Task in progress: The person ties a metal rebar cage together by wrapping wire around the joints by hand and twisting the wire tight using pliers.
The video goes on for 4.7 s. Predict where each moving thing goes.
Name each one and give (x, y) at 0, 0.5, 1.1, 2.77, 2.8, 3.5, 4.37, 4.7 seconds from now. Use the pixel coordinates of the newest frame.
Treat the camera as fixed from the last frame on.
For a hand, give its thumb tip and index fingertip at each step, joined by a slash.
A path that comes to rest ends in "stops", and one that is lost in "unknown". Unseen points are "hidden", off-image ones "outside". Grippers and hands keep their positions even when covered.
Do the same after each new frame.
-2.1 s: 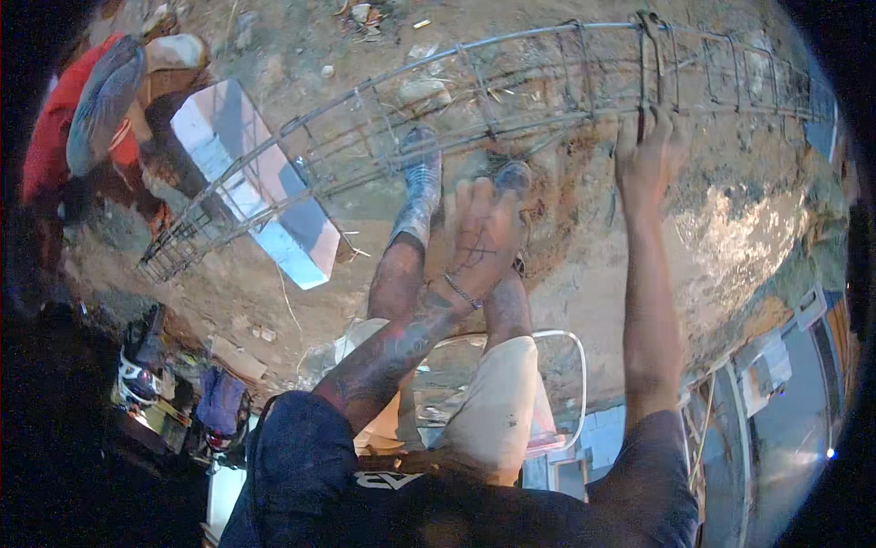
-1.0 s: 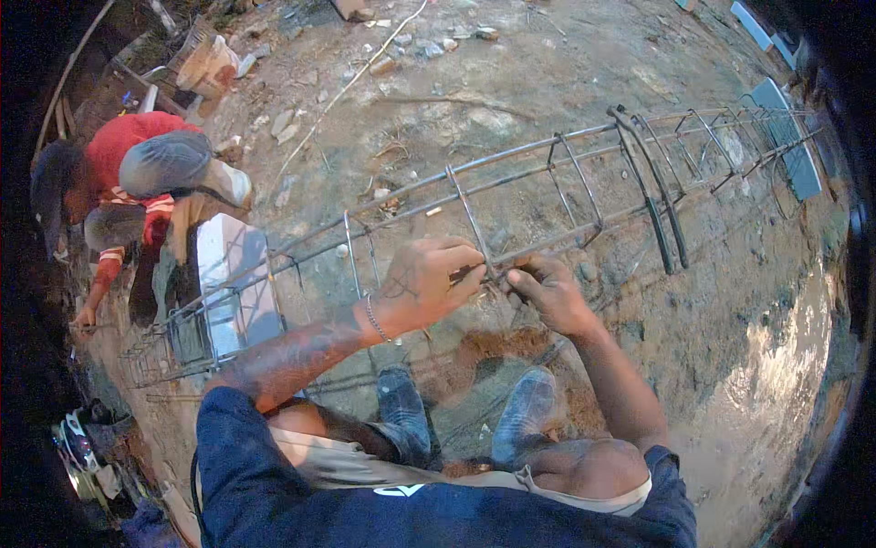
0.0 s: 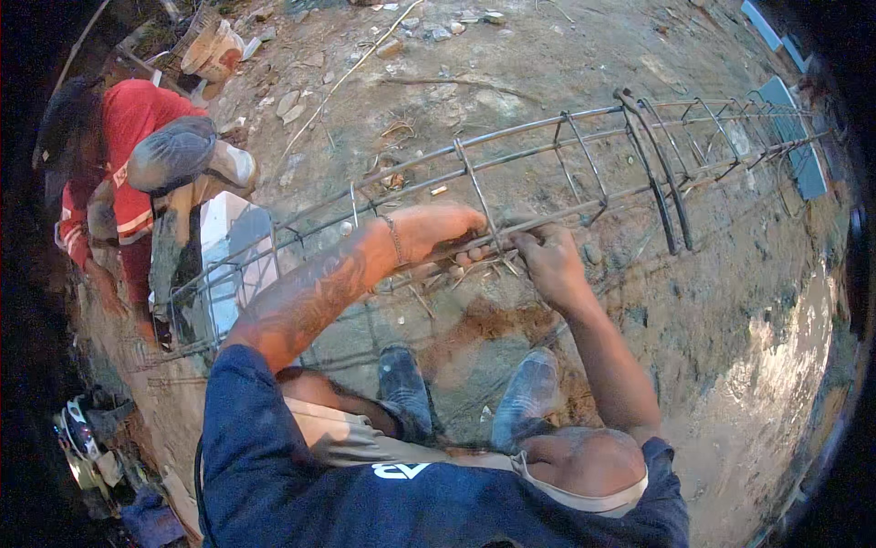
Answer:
thin tie wire: (501, 249) (528, 235) (528, 231) (515, 236) (515, 237) (508, 239) (522, 231) (533, 236)
left hand: (481, 233)/(494, 250) (515, 233)/(498, 219) (508, 224)/(497, 218) (491, 231)/(498, 239) (490, 232)/(498, 241) (497, 229)/(507, 234) (506, 214)/(492, 192) (530, 241)/(529, 216)
right hand: (515, 244)/(506, 229) (519, 210)/(512, 205) (521, 220)/(512, 208) (523, 232)/(519, 227) (522, 234)/(518, 229) (516, 239)/(512, 237) (528, 213)/(534, 216) (535, 224)/(543, 216)

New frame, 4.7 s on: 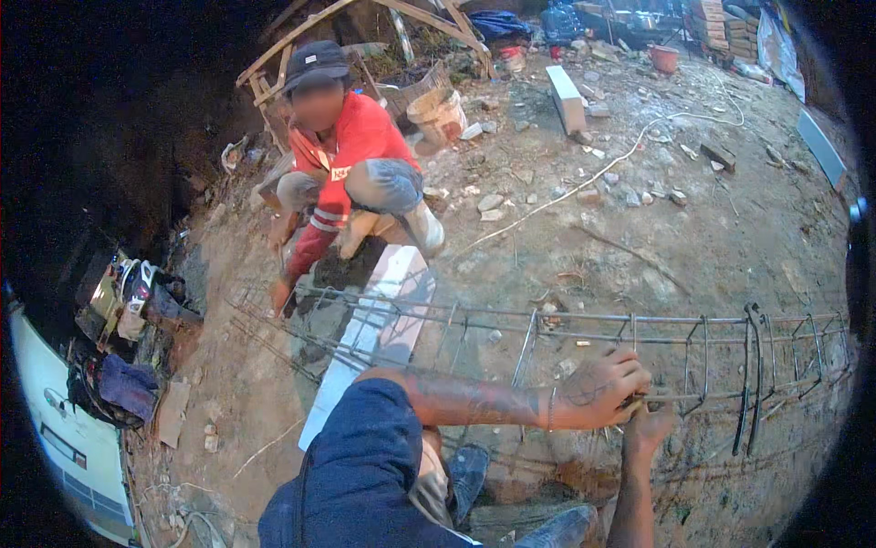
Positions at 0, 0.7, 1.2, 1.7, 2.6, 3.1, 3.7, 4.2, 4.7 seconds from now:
left hand: (635, 404)/(644, 385) (638, 381)/(631, 378) (622, 410)/(630, 396) (641, 359)/(640, 348) (629, 390)/(610, 398) (640, 376)/(621, 378) (616, 439)/(614, 430) (625, 453)/(624, 453) (620, 397)/(626, 391)
right hand: (644, 396)/(652, 392) (643, 389)/(641, 389) (633, 394)/(628, 387) (654, 396)/(650, 398) (640, 423)/(640, 430) (609, 461)/(611, 467) (621, 453)/(611, 456) (596, 475)/(606, 476) (753, 401)/(768, 375)

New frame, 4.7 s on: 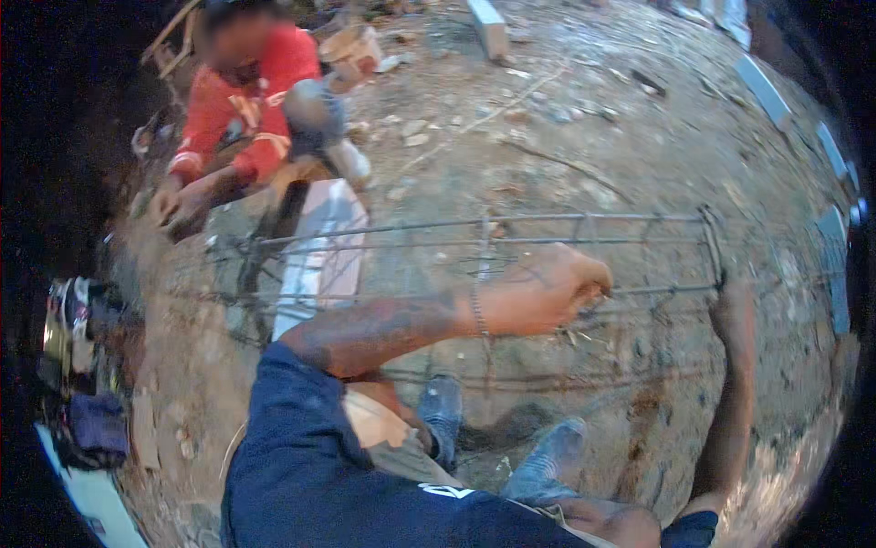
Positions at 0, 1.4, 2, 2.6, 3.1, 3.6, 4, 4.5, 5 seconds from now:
long-handled metal pliers: (714, 258) (624, 333) (599, 347) (590, 340) (594, 332) (586, 337) (595, 341) (592, 336) (587, 341)
short piece of tie wire: hidden (572, 240) (566, 259) (564, 255) (573, 254) (562, 256) (572, 261) (571, 259) (578, 268)
left hand: (596, 293)/(599, 288) (557, 243)/(556, 238) (552, 251)/(552, 243) (549, 248)/(546, 244) (560, 253)/(554, 248) (553, 253)/(555, 245) (560, 255)/(560, 249) (557, 253)/(559, 245) (563, 259)/(568, 253)
right hand: (714, 296)/(724, 271) (631, 390)/(630, 360) (631, 403)/(611, 371) (621, 401)/(609, 364) (618, 390)/(607, 353) (609, 393)/(594, 367) (611, 399)/(599, 374) (616, 376)/(594, 374) (593, 385)/(586, 398)

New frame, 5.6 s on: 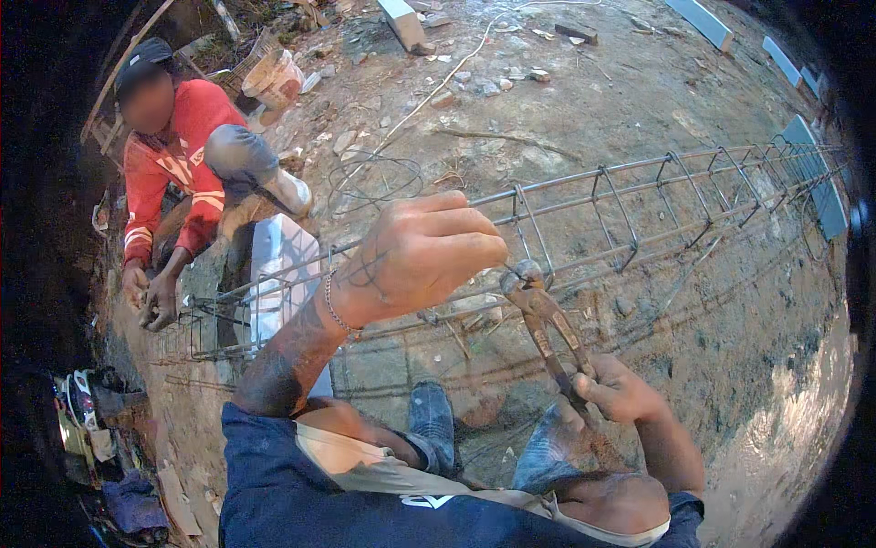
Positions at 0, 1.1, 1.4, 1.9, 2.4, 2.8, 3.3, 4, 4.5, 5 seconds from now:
long-handled metal pliers: (550, 334) (542, 333) (557, 305) (555, 305) (620, 234) (663, 198) (690, 212) (690, 212) (690, 212) (672, 189)
short piece of tie wire: (509, 267) (530, 251) (525, 247) (512, 246) (493, 183) (513, 195) (562, 242) (560, 255) (501, 213) (528, 218)
left hand: (480, 259)/(496, 255) (517, 256)/(515, 251) (510, 239)/(512, 228) (500, 238)/(502, 229) (485, 193)/(483, 183) (489, 199)/(493, 187) (533, 238)/(544, 225) (542, 263)/(548, 251) (492, 223)/(497, 211) (506, 221)/(513, 211)
right hand: (574, 376)/(560, 402) (521, 418)/(523, 387) (558, 365)/(572, 347) (567, 346)/(574, 339) (654, 277)/(653, 244) (679, 231)/(692, 218) (576, 262)/(563, 246) (571, 261)/(557, 275) (734, 240)/(730, 184) (686, 220)/(694, 221)

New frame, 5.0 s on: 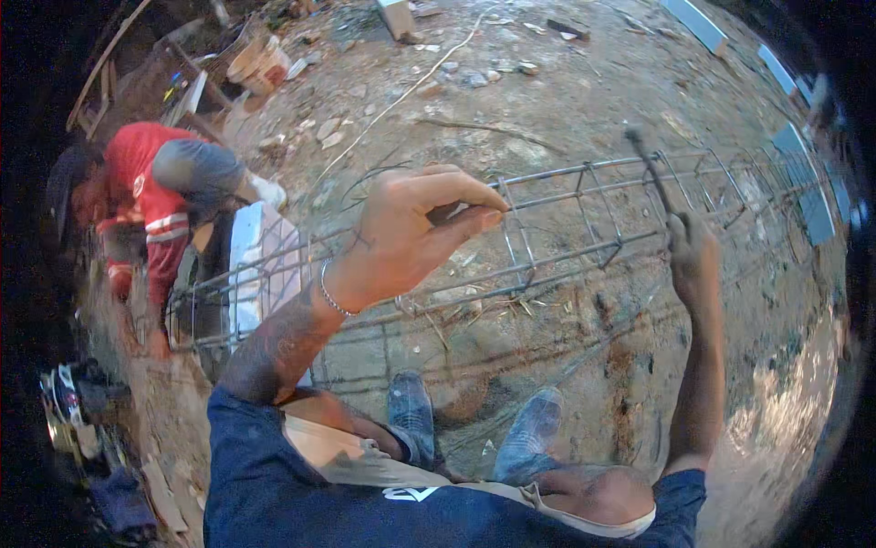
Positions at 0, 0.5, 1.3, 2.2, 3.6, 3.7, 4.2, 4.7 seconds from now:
long-handled metal pliers: (658, 188) (549, 326) (553, 317) (538, 328) (511, 307) (529, 302) (558, 306) (642, 196)
short piece of tie wire: (509, 212) (505, 249) (507, 244) (507, 255) (492, 244) (491, 243) (473, 173) (506, 202)
left hand: (486, 215)/(494, 205) (494, 233)/(499, 222) (497, 242)/(496, 234) (496, 251)/(499, 240) (512, 205)/(506, 213) (484, 227)/(476, 227) (467, 183)/(464, 174) (492, 208)/(492, 197)
right hand: (670, 219)/(679, 221) (579, 376)/(586, 359) (582, 354)/(580, 348) (551, 372)/(538, 388) (482, 380)/(483, 354) (530, 348)/(534, 335) (575, 351)/(570, 333) (655, 229)/(666, 208)

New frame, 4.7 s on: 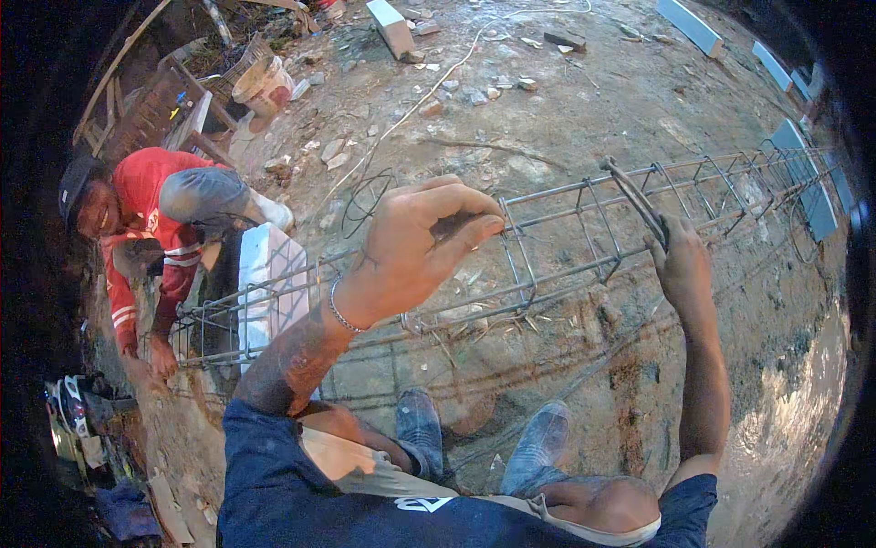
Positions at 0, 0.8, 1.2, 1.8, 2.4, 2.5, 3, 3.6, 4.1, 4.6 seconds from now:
long-handled metal pliers: (641, 207) (652, 234) stops
short piece of tie wire: (504, 222) (543, 272) (550, 256) (563, 253) (555, 238) (549, 240) (541, 240) (532, 232) (528, 228) (535, 227)
left hand: (491, 229)/(491, 218) (526, 259)/(521, 251) (538, 257)/(532, 253) (546, 253)/(553, 252) (544, 238)/(532, 231) (539, 238)/(527, 230) (526, 246)/(524, 234) (515, 239)/(512, 229) (511, 235)/(509, 227) (516, 225)/(515, 226)
right hand: (654, 239)/(665, 217) (554, 274)/(547, 286) (561, 262)/(549, 269) (561, 259)/(562, 267) (567, 243)/(561, 244) (563, 246)/(557, 247) (552, 245)/(548, 250) (544, 242)/(541, 240) (538, 236)/(538, 234) (543, 234)/(544, 239)

